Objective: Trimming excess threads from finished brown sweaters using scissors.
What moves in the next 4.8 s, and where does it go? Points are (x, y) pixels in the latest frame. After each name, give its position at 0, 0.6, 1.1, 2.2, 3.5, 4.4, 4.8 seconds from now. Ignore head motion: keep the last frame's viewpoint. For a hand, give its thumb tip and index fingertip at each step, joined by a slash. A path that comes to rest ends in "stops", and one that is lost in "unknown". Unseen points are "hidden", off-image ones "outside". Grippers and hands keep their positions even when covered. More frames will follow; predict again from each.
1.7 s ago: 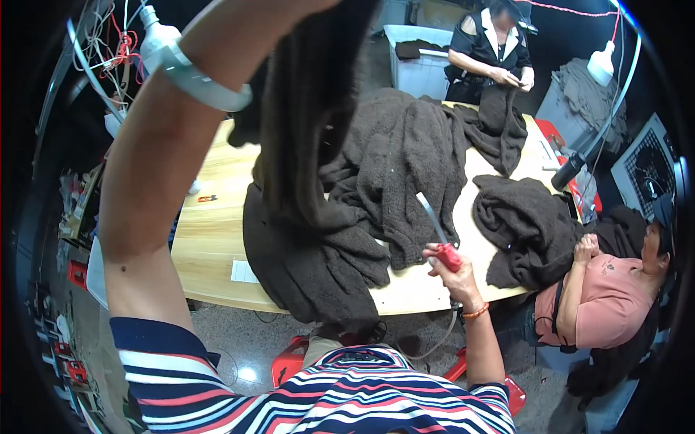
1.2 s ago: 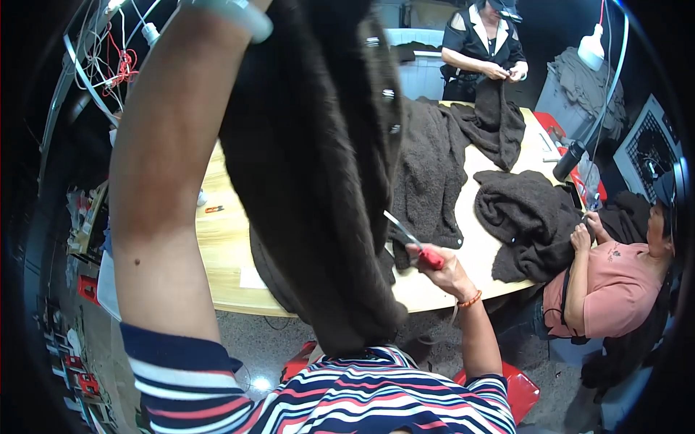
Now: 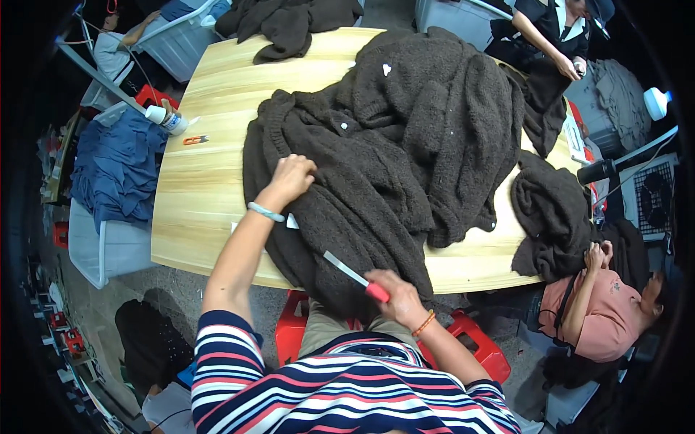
red-handled metal blade tool: (364, 282) (323, 325) (358, 273) (333, 225) (376, 282) (340, 284) (348, 270)
left hand: (311, 179)/(311, 169) (284, 162)/(280, 154) (312, 239)/(305, 212) (315, 235)/(311, 212) (321, 281)/(315, 265) (300, 261)/(298, 251) (305, 254)/(293, 243)
right hand: (374, 294)/(369, 276) (343, 327)/(334, 315) (363, 287)/(367, 273) (338, 240)/(352, 237) (388, 295)/(387, 282) (355, 293)/(361, 284) (360, 283)/(366, 272)

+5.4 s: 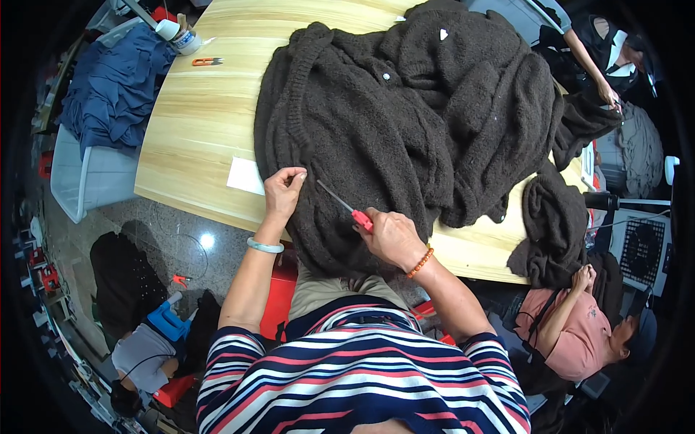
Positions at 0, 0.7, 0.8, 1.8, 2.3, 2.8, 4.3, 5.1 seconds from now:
red-handled metal blade tool: (351, 209) (371, 204) (377, 209) (364, 272) (373, 250) (357, 225) hidden (419, 205)
brown buttoned sweater: (347, 152) (346, 154) (346, 152) (345, 156) (348, 152) (348, 151) (551, 241) (542, 227)
brown buttoned sweater: hidden hidden hidden hidden hidden hidden (418, 179) (354, 158)
left hand: (304, 175)/(303, 170) (300, 183)/(288, 173) (307, 198)/(281, 184) (315, 217)/(314, 208) (311, 208)/(299, 196) (309, 178)/(306, 176) (555, 300)/(581, 284) (332, 106)/(321, 86)
right hand: (358, 228)/(368, 222) (373, 223)/(383, 218) (380, 227)/(390, 222) (379, 286)/(384, 275) (383, 268)/(387, 255) (367, 243)/(374, 235) (600, 278)/(599, 277) (411, 226)/(430, 199)

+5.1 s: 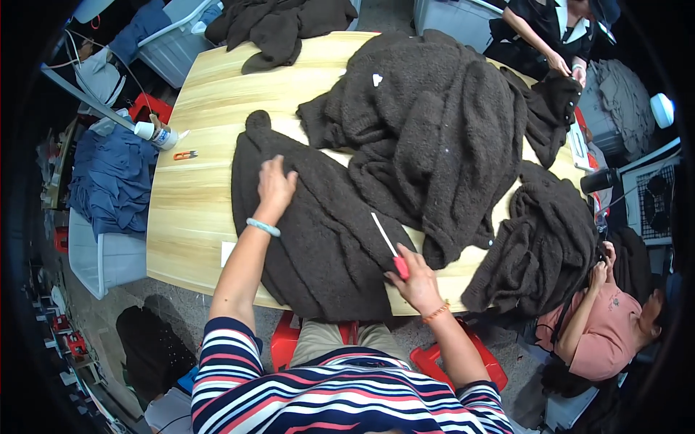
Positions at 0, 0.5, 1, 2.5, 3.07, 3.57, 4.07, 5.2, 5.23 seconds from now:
red-handled metal blade tool: (394, 254) (388, 234) (365, 264) (385, 221) (344, 174) (365, 194) (354, 181) (355, 232) (352, 236)
brown buttoned sweater: (315, 228) (289, 194) (297, 202) (309, 201) (313, 201) (314, 200) (311, 206) (299, 206) (297, 207)
left hand: (297, 177)/(283, 161) (255, 155)/(260, 151) (246, 145)/(244, 140) (331, 156)/(318, 148) (329, 168)/(330, 165) (332, 158)/(320, 153) (321, 150)/(322, 146) (329, 159)/(326, 150) (329, 159)/(326, 150)
right hand: (392, 275)/(404, 246) (383, 260)/(388, 234) (374, 286)/(371, 264) (389, 234)/(392, 224) (351, 187)/(361, 188) (368, 208)/(373, 200) (359, 194)/(369, 194) (356, 245)/(363, 237) (355, 251)/(360, 242)

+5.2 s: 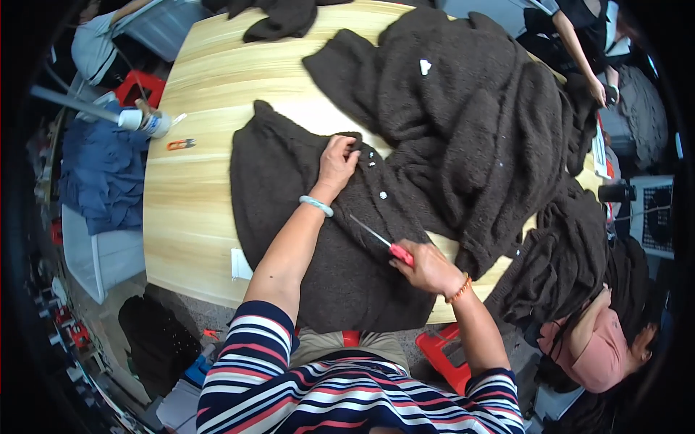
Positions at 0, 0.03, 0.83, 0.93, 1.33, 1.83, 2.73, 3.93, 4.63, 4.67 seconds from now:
red-handled metal blade tool: (389, 245) (386, 250) (359, 297) (409, 273) (448, 276) (336, 300) (449, 281) (411, 243) (421, 275) (416, 271)
brown buttoned sweater: (331, 222) (330, 223) (310, 228) (312, 237) (349, 209) (343, 219) (371, 223) (352, 216) stops
left hand: (354, 151)/(351, 140) (355, 152)/(352, 142) (187, 219)/(190, 219) (188, 193)/(191, 193) (263, 209)/(238, 196) (244, 219)/(236, 214) (399, 241)/(399, 208) (367, 205)/(363, 166) stops
right hand: (391, 260)/(397, 250) (390, 268)/(394, 256) (378, 321)/(360, 297) (415, 305)/(402, 280) (441, 298)/(449, 280) (356, 309)/(352, 298) (451, 297)/(456, 275) (415, 260)/(420, 246) (420, 291)/(433, 286) (415, 289)/(427, 283)

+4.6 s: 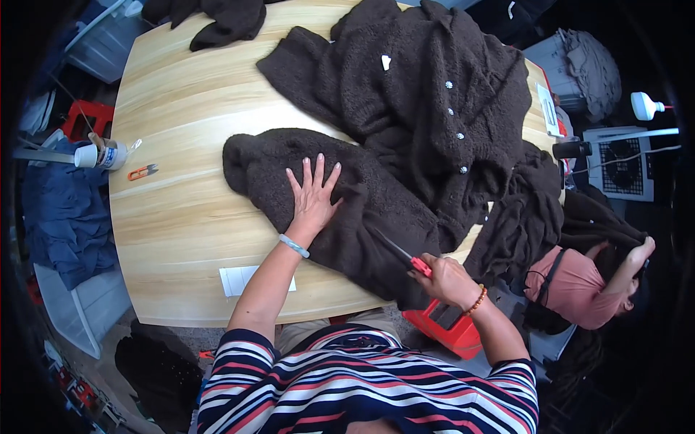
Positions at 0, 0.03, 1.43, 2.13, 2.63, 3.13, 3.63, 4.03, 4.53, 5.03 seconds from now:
red-handled metal blade tool: (409, 258) (404, 255) (379, 195) (531, 251) (553, 217) (487, 223) (400, 230) (488, 209) (470, 205) (446, 244)
brown buttoned sweater: (337, 212) (336, 211) (339, 216) (508, 233) (494, 124) (444, 107) (378, 131) (362, 157) stops
pile of brown sweaters: (429, 106) (429, 106) (429, 106) (429, 106) (429, 106) (396, 115) (332, 146) (341, 185) stops
left hand: (342, 197)/(338, 164) (340, 196)/(338, 164) (320, 249)/(295, 229) (482, 271)/(477, 244) (481, 160)/(442, 131) (402, 143)/(385, 130) (299, 186)/(293, 173) (266, 236)/(236, 223) (296, 296)/(276, 285) (314, 309)/(298, 303)
right hand: (412, 273)/(421, 265) (407, 272)/(416, 264) (385, 214)/(390, 195) (520, 280)/(525, 253) (546, 230)/(550, 216) (470, 149)/(456, 145) (386, 227)/(392, 211) (473, 214)/(479, 194) (455, 217)/(460, 197) (424, 248)/(433, 225)

